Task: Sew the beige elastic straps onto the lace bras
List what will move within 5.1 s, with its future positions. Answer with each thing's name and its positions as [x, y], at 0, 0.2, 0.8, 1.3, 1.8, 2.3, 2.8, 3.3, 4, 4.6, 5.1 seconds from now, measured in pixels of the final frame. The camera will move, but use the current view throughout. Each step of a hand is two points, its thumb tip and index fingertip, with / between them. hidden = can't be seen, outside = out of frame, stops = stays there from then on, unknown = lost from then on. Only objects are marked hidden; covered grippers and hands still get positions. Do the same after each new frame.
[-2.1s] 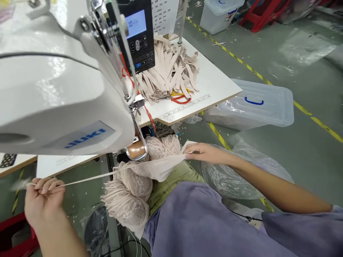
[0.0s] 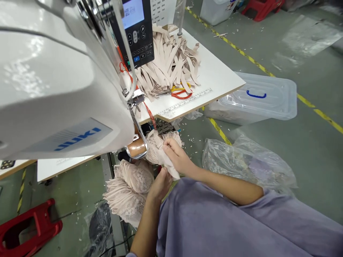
beige lace bra: [162, 152] [159, 154] [157, 157] [154, 162] [154, 157] [155, 157] [155, 156] [158, 153] [153, 154] [135, 181] [139, 156]
left hand: [198, 164]/[206, 164] [190, 157]/[193, 152] [195, 167]/[195, 168] [187, 161]/[187, 158] [191, 165]/[190, 160] [193, 164]/[193, 162] [189, 164]/[191, 162] [195, 165]/[196, 160] [191, 159]/[188, 157] [163, 218]/[141, 177] [174, 165]/[172, 151]
right hand: [197, 144]/[197, 147] [194, 155]/[193, 156] [199, 162]/[199, 161] [192, 162]/[187, 163] [195, 163]/[194, 164] [196, 163]/[195, 166] [200, 158]/[195, 156] [202, 162]/[197, 159] [195, 160]/[195, 162] [178, 159]/[176, 162] [175, 147]/[179, 149]

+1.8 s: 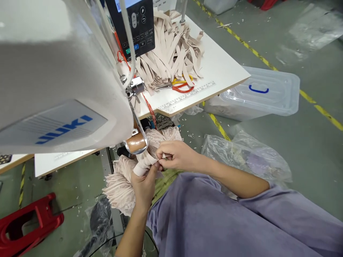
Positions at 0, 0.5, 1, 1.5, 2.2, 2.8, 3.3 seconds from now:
beige lace bra: [153, 153] [153, 153] [153, 151] [156, 148] [151, 150] [131, 177] [136, 151]
left hand: [191, 161]/[189, 156] [193, 160]/[192, 158] [189, 160]/[191, 158] [195, 160]/[196, 156] [191, 155]/[188, 153] [162, 215]/[138, 173] [173, 161]/[171, 146]
right hand: [194, 159]/[194, 160] [196, 159]/[195, 162] [200, 153]/[195, 152] [202, 157]/[197, 155] [195, 156]/[195, 158] [177, 155]/[175, 158] [174, 142]/[178, 144]

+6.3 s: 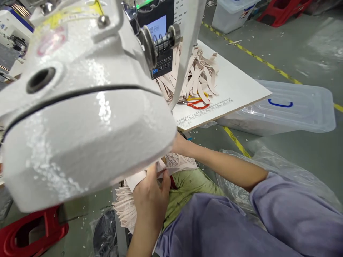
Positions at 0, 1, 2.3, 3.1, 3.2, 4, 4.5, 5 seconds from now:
red and yellow scissors: [195, 103] [195, 103] [195, 103] [195, 103] [188, 100] [212, 181] [183, 206] [181, 215]
beige lace bra: [162, 166] [169, 173] [172, 171] [175, 163] [172, 165] [166, 184] [167, 184] [165, 186]
left hand: [194, 171]/[186, 155] [227, 195]/[204, 173] [204, 180]/[207, 192] [195, 177]/[194, 187] [194, 178]/[195, 186] [189, 179]/[191, 185] [192, 183]/[195, 187] [189, 181]/[190, 189]

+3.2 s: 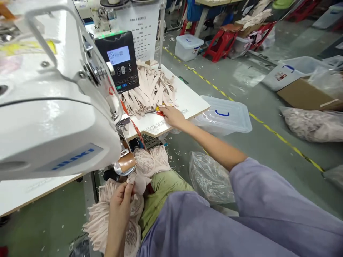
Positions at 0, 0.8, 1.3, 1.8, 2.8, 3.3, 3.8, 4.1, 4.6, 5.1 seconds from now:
red and yellow scissors: [159, 111] [177, 177] [151, 202] [151, 208] [168, 113] stops
beige lace bra: [144, 171] [137, 192] [137, 192] [135, 194] [134, 195] [151, 179] [123, 186] [127, 176] [134, 174] [135, 172]
left hand: [165, 181]/[166, 189] [159, 182]/[162, 189] [162, 186]/[166, 189] [158, 184]/[161, 192] [163, 184]/[167, 190] [178, 192]/[177, 177] [181, 195]/[152, 175] [173, 182]/[161, 165] [166, 177]/[158, 161] [166, 177]/[158, 161]
right hand: [194, 115]/[190, 113] [207, 164]/[201, 156] [192, 188]/[184, 179] [195, 195]/[184, 181] [184, 156]/[180, 147] [181, 156]/[186, 160] [163, 168]/[166, 167] [162, 152]/[161, 149] [155, 143]/[154, 144] [155, 143]/[153, 145]

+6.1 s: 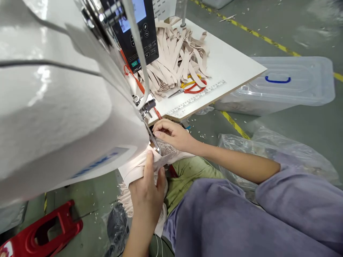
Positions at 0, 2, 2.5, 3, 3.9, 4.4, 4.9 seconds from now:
beige lace bra: [159, 157] [174, 168] [203, 166] [176, 159] [177, 148] stops
beige lace bra: hidden hidden hidden hidden [192, 207] [193, 176] [187, 182]
beige elastic strap: hidden hidden hidden hidden hidden [172, 70] [179, 90]
left hand: [192, 167]/[183, 151] [206, 181]/[207, 180] [197, 169]/[195, 160] [208, 167]/[203, 157] [207, 181]/[205, 180] [213, 160]/[215, 167] [206, 161]/[203, 155]
right hand: [188, 133]/[188, 134] [217, 172]/[214, 172] unknown

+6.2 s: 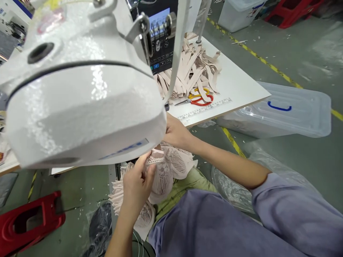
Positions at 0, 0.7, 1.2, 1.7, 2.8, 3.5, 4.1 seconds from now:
beige lace bra: [160, 177] [166, 184] [168, 183] [168, 183] [163, 167] [163, 166] [160, 168]
beige elastic strap: [157, 150] hidden hidden hidden [154, 138] [154, 138] [158, 141]
left hand: [186, 164]/[182, 151] [185, 160]/[190, 153] [184, 159]/[188, 150] [186, 159]/[188, 149] [181, 162]/[184, 157] [182, 162]/[184, 156] [180, 160]/[182, 152]

